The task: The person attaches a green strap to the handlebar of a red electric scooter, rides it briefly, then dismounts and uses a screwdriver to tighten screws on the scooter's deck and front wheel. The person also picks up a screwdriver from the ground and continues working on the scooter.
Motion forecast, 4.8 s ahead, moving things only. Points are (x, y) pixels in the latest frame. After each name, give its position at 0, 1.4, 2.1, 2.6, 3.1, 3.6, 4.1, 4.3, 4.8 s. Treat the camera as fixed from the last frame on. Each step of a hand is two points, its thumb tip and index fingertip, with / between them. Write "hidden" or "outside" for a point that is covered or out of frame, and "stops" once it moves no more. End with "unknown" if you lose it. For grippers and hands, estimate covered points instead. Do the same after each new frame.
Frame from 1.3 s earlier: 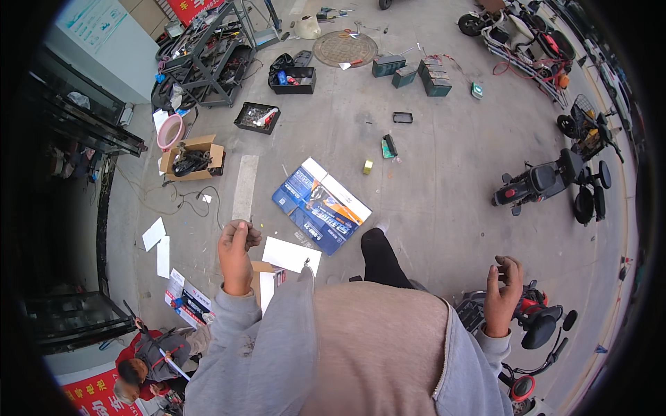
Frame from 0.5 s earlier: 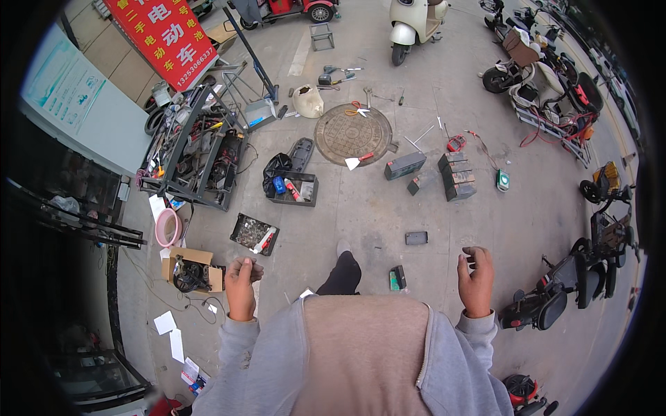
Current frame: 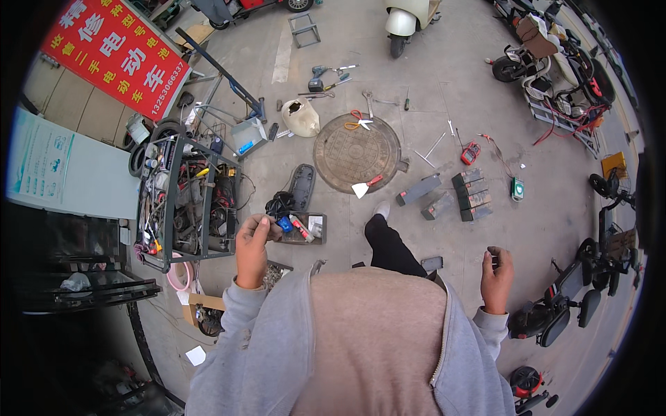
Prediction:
yellow and black screwdriver: (333, 86) (333, 86) (329, 85) (340, 61) (386, 64) (339, 180) (323, 345) (326, 372) outside
left hand: (262, 218)/(269, 221) (323, 59)/(324, 60) (337, 76)/(336, 76) (357, 47)/(356, 50) (402, 42)/(400, 42) (460, 64)/(455, 65) (517, 248)/(510, 246) (513, 323)/(507, 321) outside
right hand: (488, 254)/(491, 249) (347, 74)/(344, 75) (344, 79)/(340, 80) (360, 54)/(360, 58) (393, 51)/(398, 59) (338, 150)/(334, 162) (329, 357)/(321, 365) (337, 391)/(329, 396) outside

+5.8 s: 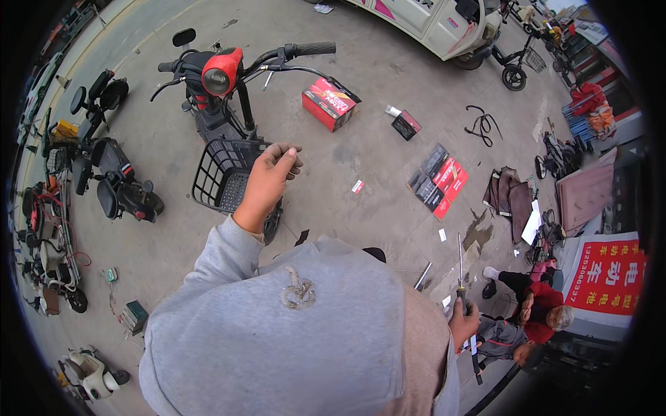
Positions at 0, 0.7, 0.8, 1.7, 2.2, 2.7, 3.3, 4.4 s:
yellow and black screwdriver: (461, 288) (401, 25) (391, 20) (268, 23) (270, 60) (253, 76) (264, 91) (260, 107)
left hand: (288, 149)/(295, 150) (301, 57)/(300, 63) (300, 56)/(300, 63) (379, 14)/(372, 32) (255, 59)/(256, 64) (263, 113)/(262, 112) (278, 130)/(276, 130) (271, 131)/(269, 133)
right hand: (457, 299)/(461, 303) (414, 25)/(415, 28) (405, 21)/(406, 23) (275, 16)/(272, 23) (274, 59)/(268, 63) (259, 76)/(253, 76) (264, 90)/(258, 89) (260, 106)/(254, 106)

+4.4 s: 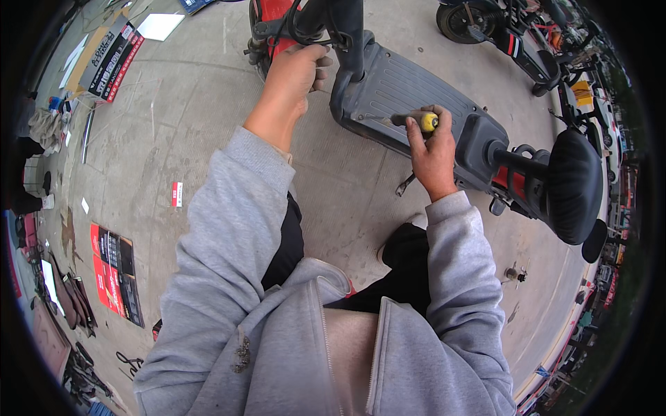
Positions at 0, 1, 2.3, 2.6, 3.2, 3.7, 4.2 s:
yellow and black screwdriver: (408, 120) (404, 122) (383, 118) (377, 111) (394, 101) (413, 109) (400, 103)
left hand: (324, 48)/(326, 51) (320, 51)/(328, 53) (325, 52)/(332, 54) (363, 76)/(365, 64) (403, 108)/(393, 89) (417, 115)/(416, 97) (410, 94)/(398, 82)
right hand: (410, 120)/(425, 110) (404, 122)/(422, 110) (376, 122)/(402, 120) (376, 121)/(384, 99) (414, 231)/(422, 210) (431, 260)/(439, 241) (431, 248)/(433, 234)

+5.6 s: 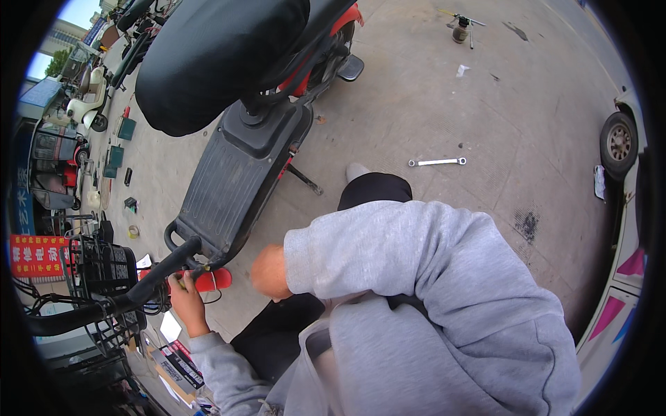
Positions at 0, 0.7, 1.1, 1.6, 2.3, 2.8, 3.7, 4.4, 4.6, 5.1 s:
yellow and black screwdriver: (189, 278) (197, 277) (198, 278) (199, 279) (197, 288) (198, 288) (209, 304) (198, 291) (201, 277) (201, 279)
left hand: (188, 276)/(179, 274) (206, 275)/(189, 273) (201, 278)/(195, 285) (192, 273)/(187, 277) (200, 289)/(183, 277) (205, 287)/(190, 285) (236, 298)/(231, 293) (225, 286)/(222, 281) (231, 277)/(227, 273) (233, 273)/(229, 271)
right hand: (280, 296)/(276, 284) (268, 298)/(256, 292) (269, 301)/(259, 293) (282, 289)/(272, 280) (274, 289)/(276, 273) (226, 276)/(224, 258) (207, 305)/(197, 299) (191, 291)/(183, 284) (200, 277)/(187, 267) (195, 279)/(186, 268)

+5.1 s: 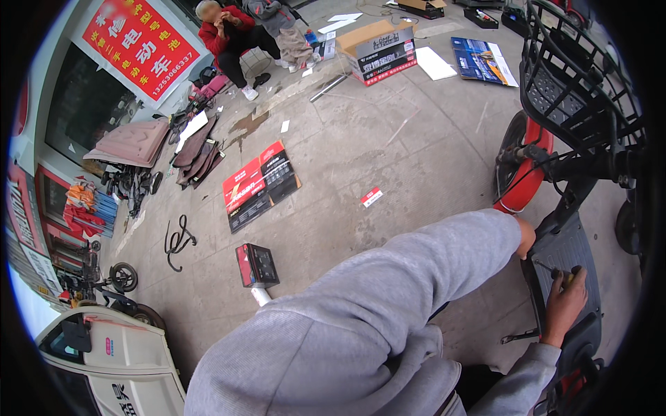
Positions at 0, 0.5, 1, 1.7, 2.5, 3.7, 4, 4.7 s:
yellow and black screwdriver: (559, 275) (554, 276) (541, 258) (551, 267) (549, 250) (569, 266) (580, 305) (568, 354)
left hand: (520, 260)/(519, 247) (517, 258)/(515, 244) (503, 250)/(499, 236) (515, 258)/(514, 252) (519, 246)/(522, 239) (523, 244)/(521, 242) (522, 245)/(520, 242) (588, 245)/(587, 243)
right hand: (563, 274)/(574, 272) (555, 266)/(568, 265) (541, 253)/(552, 258) (552, 272)/(564, 266) (549, 259)/(557, 245) (570, 278)/(580, 266) (578, 317)/(590, 310) (568, 359)/(578, 355)

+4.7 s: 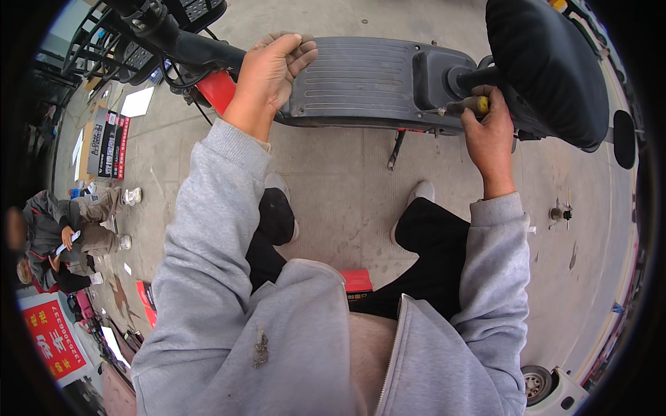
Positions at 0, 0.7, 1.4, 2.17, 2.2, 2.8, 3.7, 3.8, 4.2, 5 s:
yellow and black screwdriver: (460, 107) (459, 116) (461, 110) (451, 118) (450, 116) (450, 107) (440, 102) (447, 102) (450, 97) (452, 95)
left hand: (293, 37)/(295, 36) (306, 103)/(306, 107) (283, 103)/(285, 108) (254, 78)/(258, 82) (248, 74)/(253, 76) (193, 73)/(203, 74) (203, 80)/(211, 81) (204, 79)/(212, 80) (216, 81)/(224, 83) (224, 82)/(231, 86)
right hand: (468, 110)/(475, 91) (460, 114)/(475, 103) (462, 103)/(477, 99) (446, 110)/(469, 115) (445, 109)/(469, 114) (450, 88)/(467, 109) (439, 102)/(452, 88) (442, 96)/(458, 87) (446, 97)/(458, 83) (445, 91)/(459, 83)

